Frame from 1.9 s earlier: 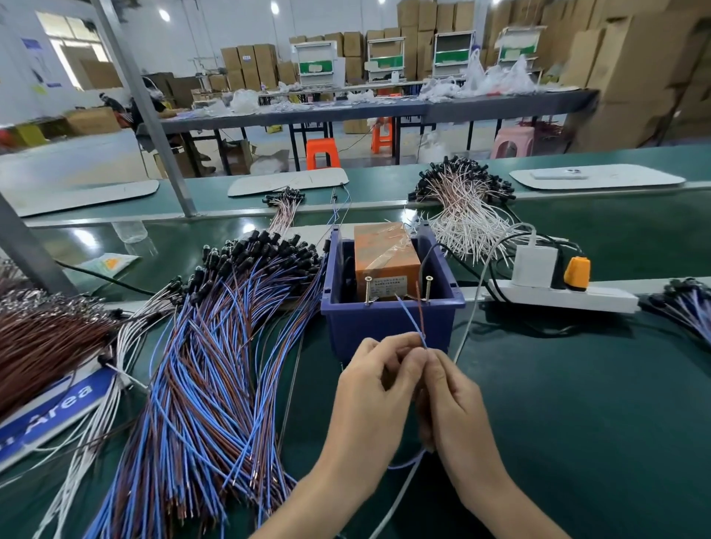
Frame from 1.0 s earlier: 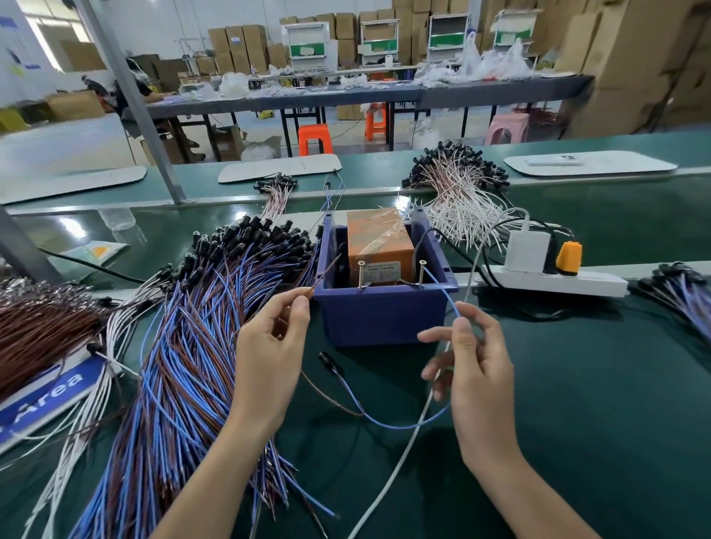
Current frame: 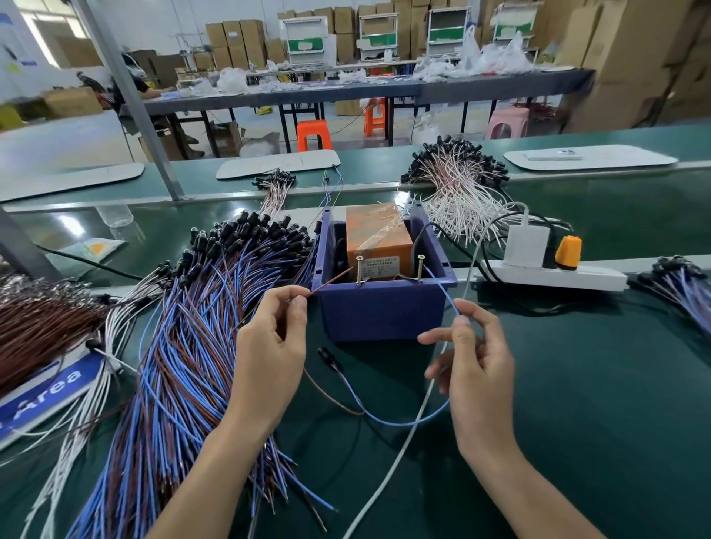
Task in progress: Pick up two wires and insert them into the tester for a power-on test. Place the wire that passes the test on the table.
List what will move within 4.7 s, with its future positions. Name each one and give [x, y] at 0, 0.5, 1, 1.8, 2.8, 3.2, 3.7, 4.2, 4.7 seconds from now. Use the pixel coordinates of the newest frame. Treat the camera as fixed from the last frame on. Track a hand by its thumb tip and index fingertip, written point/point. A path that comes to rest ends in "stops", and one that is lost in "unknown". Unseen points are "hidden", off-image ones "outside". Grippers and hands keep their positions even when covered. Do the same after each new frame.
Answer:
blue and brown wire pair with bulb: [398, 425] [398, 425] [397, 425] [398, 425] [502, 327] [664, 326] outside outside hidden
left hand: [301, 300]/[313, 298] [303, 301]/[315, 301] [302, 301]/[315, 301] [299, 300]/[312, 298] [534, 231]/[575, 216] [648, 361]/[686, 358] [609, 325]/[626, 327] [668, 301]/outside [574, 357]/[631, 329]
right hand: [459, 317]/[449, 304] [457, 318]/[446, 308] [457, 320]/[447, 309] [462, 320]/[452, 307] [522, 233]/[489, 224] outside outside outside [612, 348]/[597, 335]

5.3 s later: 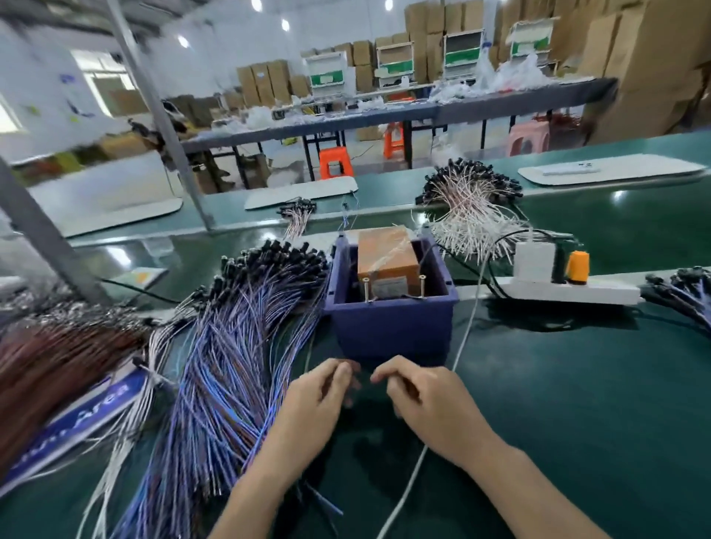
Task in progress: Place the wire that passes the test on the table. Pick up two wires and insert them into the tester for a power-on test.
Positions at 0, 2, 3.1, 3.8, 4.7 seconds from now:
blue and brown wire pair with bulb: hidden hidden [432, 477] [419, 479] [403, 442]
right hand: [390, 375]/[369, 378] [381, 354]/[353, 362] [449, 353]/[418, 351] [410, 374]/[392, 363] [468, 323]/[461, 318]

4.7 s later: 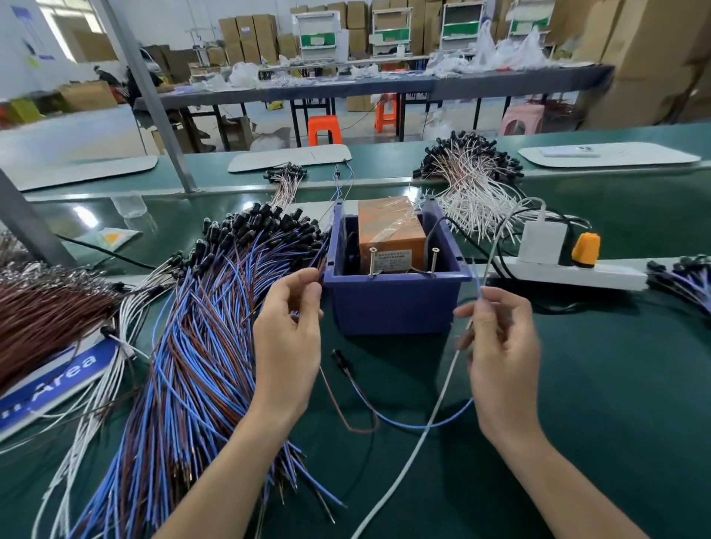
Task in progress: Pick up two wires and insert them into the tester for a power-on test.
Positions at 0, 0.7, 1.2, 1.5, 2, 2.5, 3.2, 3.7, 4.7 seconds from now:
blue and brown wire pair with bulb: [409, 427] [410, 430] [409, 432] [408, 432] [408, 434] [409, 434] [409, 415] [379, 309] [332, 190]
left hand: [313, 285]/[320, 271] [331, 285]/[347, 276] [334, 287]/[351, 276] [334, 287]/[351, 278] [337, 290]/[355, 281] [338, 291]/[356, 282] [430, 207]/[453, 203] [416, 182]/[445, 153] [295, 193]/[303, 177]
right hand: [482, 303]/[476, 297] [469, 310]/[464, 292] [464, 310]/[457, 295] [464, 311]/[456, 296] [462, 313]/[453, 298] [462, 313]/[453, 298] [428, 264]/[409, 254] [406, 39]/[367, 1] [439, 161]/[437, 128]

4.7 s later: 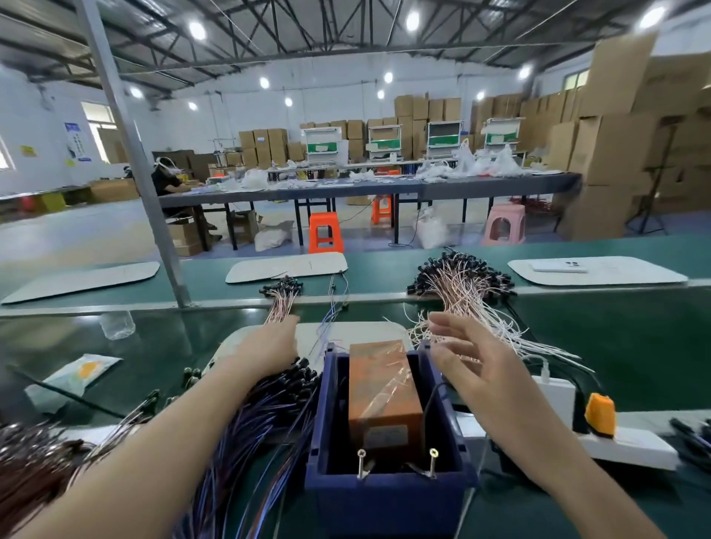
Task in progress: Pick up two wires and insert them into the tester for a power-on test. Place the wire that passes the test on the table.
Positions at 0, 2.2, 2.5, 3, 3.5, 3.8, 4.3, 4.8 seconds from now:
blue and brown wire pair with bulb: hidden [289, 518] outside outside outside outside outside outside
left hand: [285, 338]/[294, 316] [254, 504]/[279, 504] outside [304, 527]/[288, 524] outside/[353, 534] outside outside outside
right hand: [431, 347]/[427, 314] outside/[454, 529] [495, 533]/[452, 528] outside outside outside outside outside

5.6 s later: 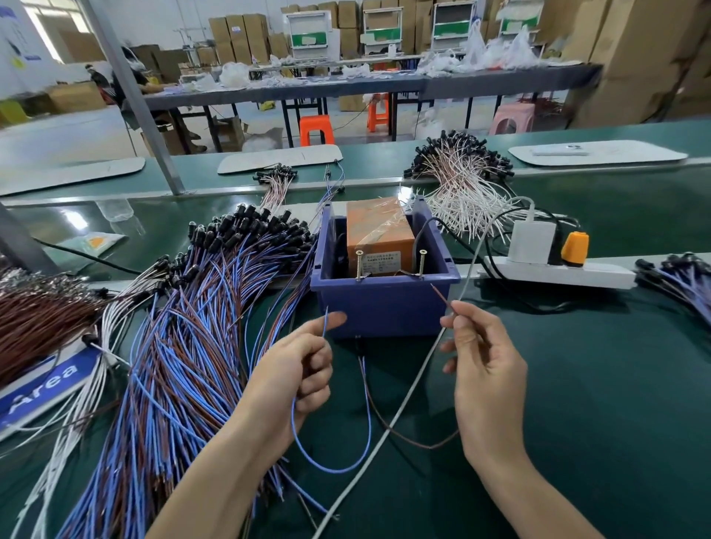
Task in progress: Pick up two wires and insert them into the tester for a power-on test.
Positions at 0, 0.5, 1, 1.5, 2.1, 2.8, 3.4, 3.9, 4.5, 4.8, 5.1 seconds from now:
blue and brown wire pair with bulb: [368, 445] [365, 426] [370, 424] [371, 423] [370, 420] [370, 421] [371, 422] [370, 421] [384, 427] [445, 353] [502, 300]
left hand: [322, 343]/[342, 317] [310, 294]/[312, 297] [327, 299]/[334, 304] [326, 298]/[331, 302] [329, 295]/[334, 298] [330, 297]/[336, 301] [332, 298]/[337, 300] [325, 296]/[330, 295] [348, 256]/[356, 266] [442, 126]/[455, 131] [485, 283]/[509, 257]
right hand: [465, 321]/[452, 307] [460, 318]/[453, 285] [449, 313]/[450, 287] [443, 317]/[443, 304] [445, 322]/[443, 307] [443, 321]/[440, 307] [443, 323]/[440, 310] [446, 317]/[448, 303] [445, 279]/[417, 274] [452, 163]/[408, 196] [537, 143]/[501, 151]

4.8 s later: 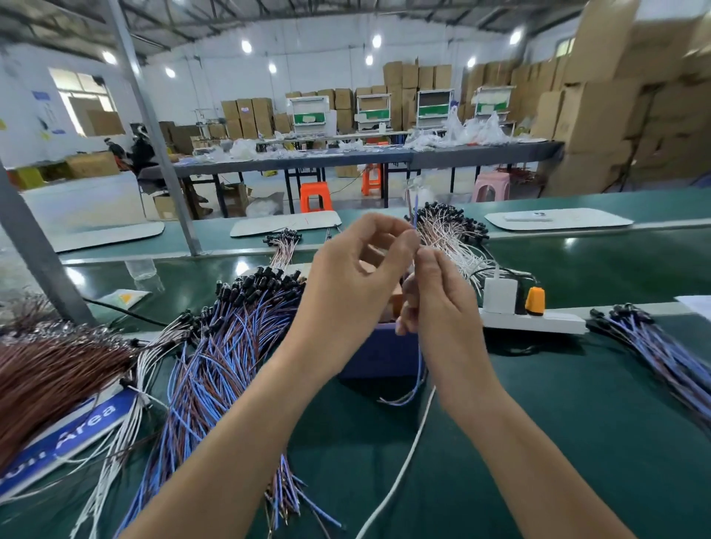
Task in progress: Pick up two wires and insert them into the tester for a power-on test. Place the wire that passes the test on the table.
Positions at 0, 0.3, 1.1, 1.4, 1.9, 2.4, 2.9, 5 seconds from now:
blue and brown wire pair with bulb: [420, 367] [458, 334] [617, 358] [702, 354] outside outside hidden hidden
left hand: [410, 231]/[417, 235] [445, 323]/[462, 306] [526, 342]/[512, 337] [564, 309]/[561, 309] [651, 301]/[644, 304] [654, 346]/[634, 329] [496, 353]/[514, 351] unknown
right hand: [419, 248]/[393, 269] [471, 236]/[449, 241] outside outside outside outside [503, 374]/[494, 377] [382, 382]/[355, 399]

